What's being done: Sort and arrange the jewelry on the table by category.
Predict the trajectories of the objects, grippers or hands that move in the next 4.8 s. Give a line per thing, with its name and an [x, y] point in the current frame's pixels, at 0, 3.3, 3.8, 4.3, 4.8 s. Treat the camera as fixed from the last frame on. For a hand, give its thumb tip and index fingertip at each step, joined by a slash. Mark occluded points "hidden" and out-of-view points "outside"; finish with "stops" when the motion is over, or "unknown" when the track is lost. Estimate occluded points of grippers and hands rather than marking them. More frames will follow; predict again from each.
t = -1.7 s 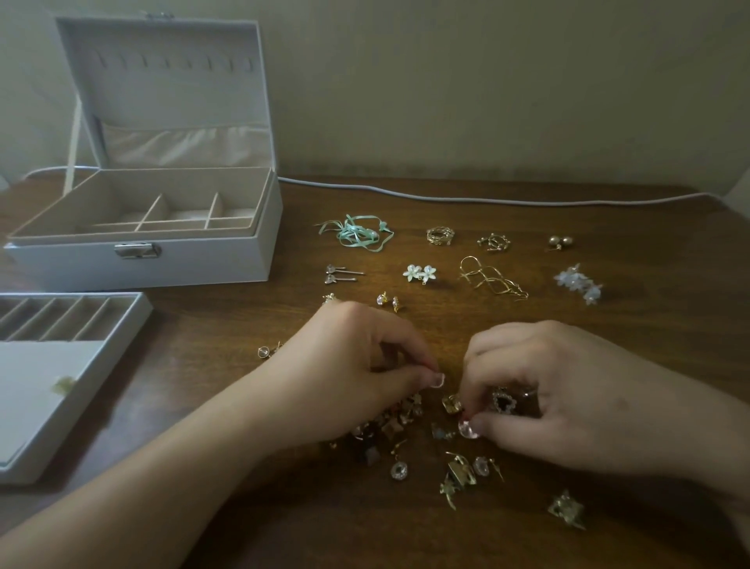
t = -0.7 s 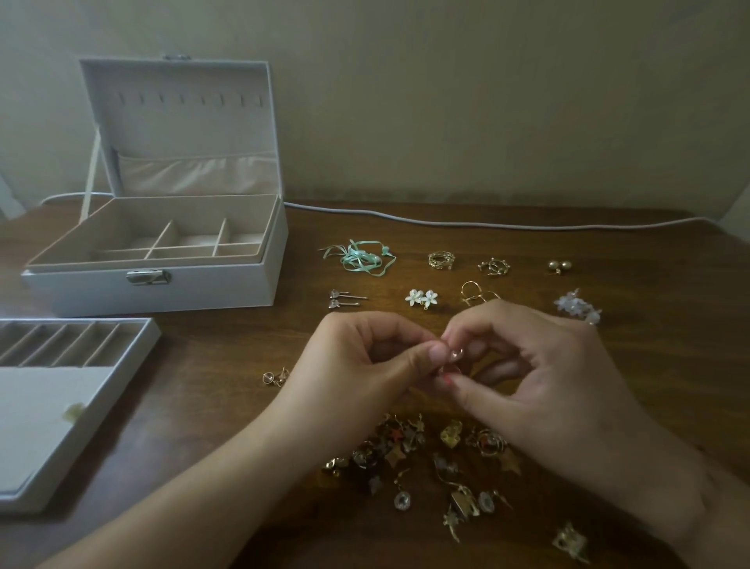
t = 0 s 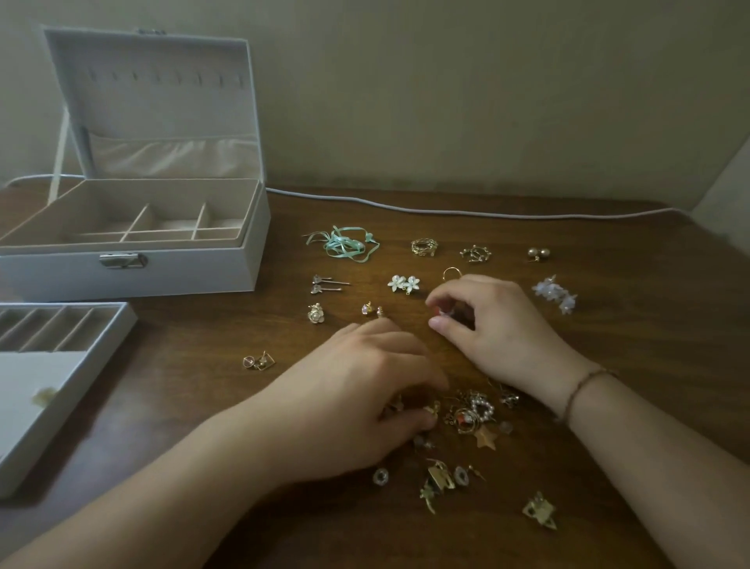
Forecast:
gold rectangular earring: [441, 475] hidden [496, 316] [499, 321] [495, 323]
left hand: [441, 415]/[456, 384] [349, 384]/[365, 368] [350, 384]/[367, 366] stops
right hand: [427, 316]/[421, 301] [423, 486]/[394, 486] [500, 313]/[493, 321] [491, 324]/[476, 315] [540, 368]/[554, 340]

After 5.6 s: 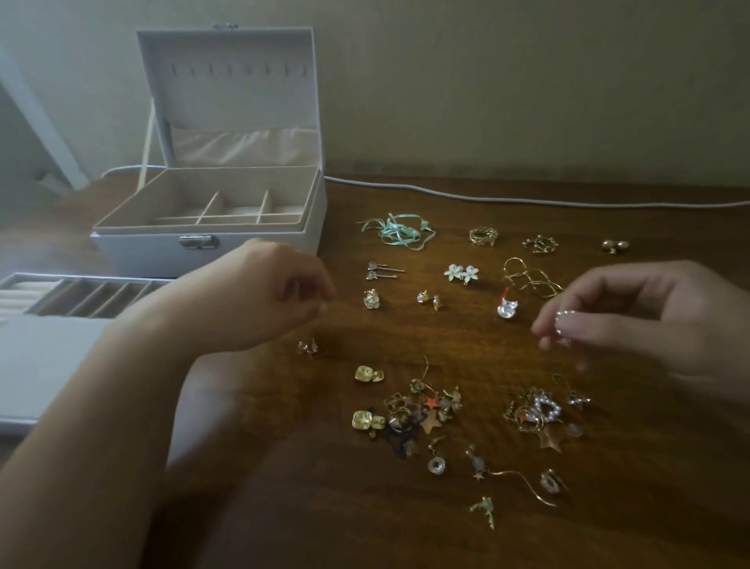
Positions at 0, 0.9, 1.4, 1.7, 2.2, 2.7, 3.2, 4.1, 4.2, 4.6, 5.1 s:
pearl heart earring: [565, 324] [640, 304] [676, 294] [665, 285] [656, 324] hidden hidden hidden hidden hidden hidden
pearl heart earring: [546, 408] [543, 414] [676, 262] [657, 278] [649, 317] hidden hidden hidden hidden hidden hidden
gold chain earring: hidden hidden [539, 398] [539, 398] [539, 398] [539, 398] [539, 398] [537, 402] [540, 392] [529, 324] [485, 306]
left hand: [328, 310]/[338, 305] [437, 371]/[454, 352] [436, 369]/[456, 350] [439, 378]/[460, 361] [439, 380]/[460, 364] [427, 353]/[452, 353] [430, 390]/[466, 389] [503, 438]/[507, 416] [505, 441]/[509, 424] [487, 383]/[500, 350] [476, 344]/[500, 318]
right hand: [613, 353]/[553, 340] [529, 432]/[509, 395] [665, 266]/[663, 277] [647, 282]/[651, 287] [631, 322]/[630, 325] [602, 376]/[593, 359] [585, 426]/[576, 416] [531, 395]/[524, 393] [538, 389]/[537, 388] [547, 336]/[537, 326] [503, 291]/[495, 276]

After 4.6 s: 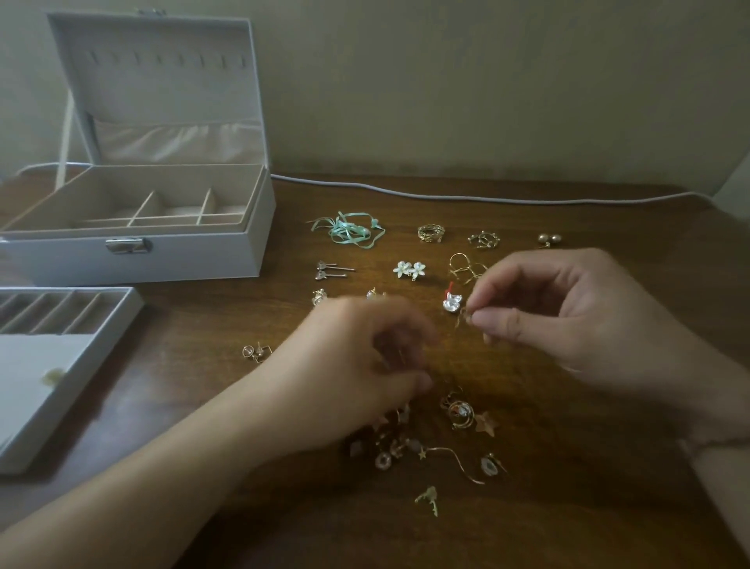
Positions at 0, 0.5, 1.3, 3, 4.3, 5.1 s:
gold hook earring with crystal: hidden hidden hidden hidden [317, 349] [385, 353]
gold hook earring with crystal: hidden hidden hidden hidden [364, 421] [388, 375]
gold chain earring: [463, 317] [421, 302] [323, 301] [309, 341] stops
left hand: [429, 377]/[440, 343] [415, 340]/[437, 313] [324, 318]/[346, 288] [266, 365]/[286, 357] [324, 335]/[327, 339] [382, 339]/[386, 323]
right hand: [478, 328]/[470, 319] [435, 286]/[428, 272] [462, 299]/[438, 286] [457, 373]/[430, 350] [377, 406]/[358, 395] [398, 346]/[399, 311]

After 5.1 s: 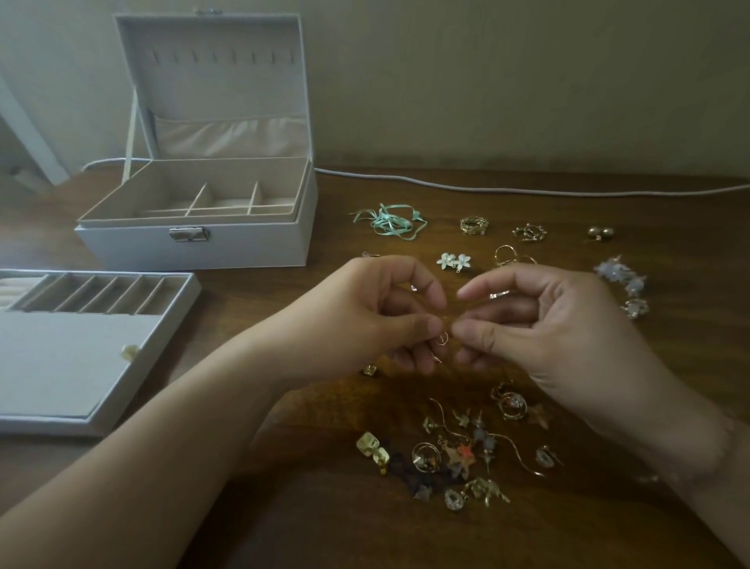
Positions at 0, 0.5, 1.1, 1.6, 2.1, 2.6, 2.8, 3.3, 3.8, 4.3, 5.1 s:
gold hook earring with crystal: [441, 340] [428, 356] [440, 346] [436, 334] stops
gold hook earring with crystal: [445, 361] [451, 345] [446, 352] [441, 340] stops
gold hoop earring with crystal: [513, 405] [513, 405] [513, 405] [513, 405] [511, 405] [516, 384] [519, 374] [505, 376] [491, 378] [478, 380] [504, 329]
gold hoop earring with crystal: [427, 458] [427, 458] [427, 458] [427, 458] [427, 458] [427, 458] [427, 458] [437, 454] [439, 452] [461, 380] [505, 333]
left hand: [436, 327]/[440, 311] [429, 354]/[441, 339] [403, 335]/[436, 340] [407, 328]/[434, 310] [400, 344]/[430, 335] [376, 345]/[391, 330] [405, 428]/[424, 400] [443, 465]/[447, 455] [441, 463]/[452, 451] [447, 391]/[466, 376] [410, 278]/[411, 277]
right hand: [455, 333]/[454, 299] [455, 328]/[449, 316] [475, 354]/[450, 361] [505, 357]/[483, 352] [516, 421]/[493, 416] [560, 417]/[513, 410] [543, 398]/[509, 386] [548, 433]/[497, 397] [542, 425]/[491, 392] [495, 400]/[468, 391] [500, 321]/[501, 313]

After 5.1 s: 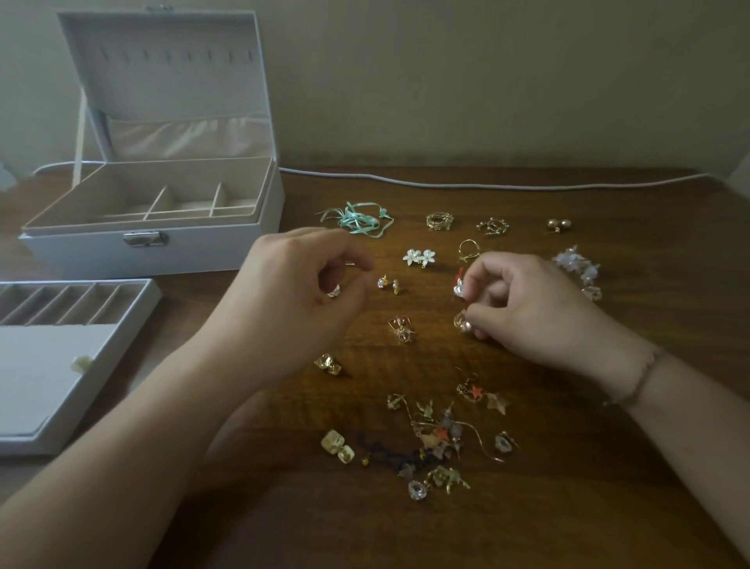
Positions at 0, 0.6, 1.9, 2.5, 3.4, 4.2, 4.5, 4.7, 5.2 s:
gold square drop earring: [328, 365] [328, 365] [328, 365] [328, 407] [415, 317] hidden hidden hidden [528, 330]
gold square drop earring: [337, 446] [337, 446] [337, 446] [337, 446] [415, 331] hidden hidden hidden [518, 344]
small gold stud earring: [394, 401] [394, 401] [394, 401] [394, 401] [394, 401] [394, 401] [394, 401] [406, 411] [393, 400]
left hand: [369, 275]/[371, 273] [351, 295]/[351, 293] [327, 362]/[333, 369] [335, 427]/[360, 411] [400, 328]/[401, 306] [439, 374]/[430, 351] [416, 406]/[432, 378] [404, 416]/[430, 393] [395, 410]/[410, 402]
right hand: [462, 313]/[462, 306] [470, 305]/[460, 311] [453, 375]/[423, 372] [368, 419]/[364, 396] [414, 315]/[409, 322] [546, 301]/[547, 303] [506, 319]/[504, 317] [499, 331]/[505, 321] [390, 512]/[396, 474]

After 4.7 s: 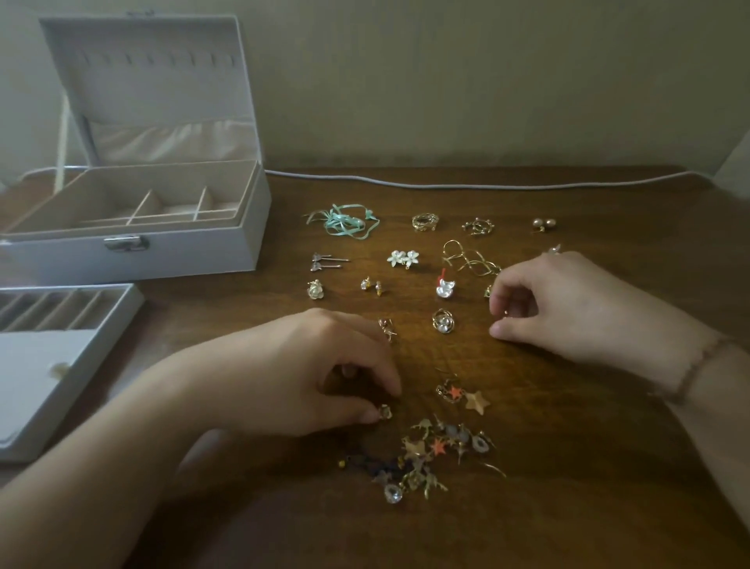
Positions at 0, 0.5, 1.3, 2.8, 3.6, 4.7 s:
black dangling earrings: [370, 467] [370, 467] [360, 468] [419, 367] [399, 430] [616, 325]
gray bead and star earring: hidden hidden hidden [335, 423] [288, 442] [304, 428]
small gold stud earring: [384, 412] [370, 402] [317, 386] hidden hidden hidden
left hand: [381, 417]/[408, 394] [373, 411]/[388, 403] [337, 409]/[345, 384] [331, 381]/[331, 382] [309, 410]/[313, 411] [330, 396]/[330, 396]
right hand: [479, 331]/[485, 321] [356, 513]/[368, 476] [339, 466]/[368, 450] [412, 384]/[402, 383] [395, 436]/[399, 420] [598, 317]/[602, 318]

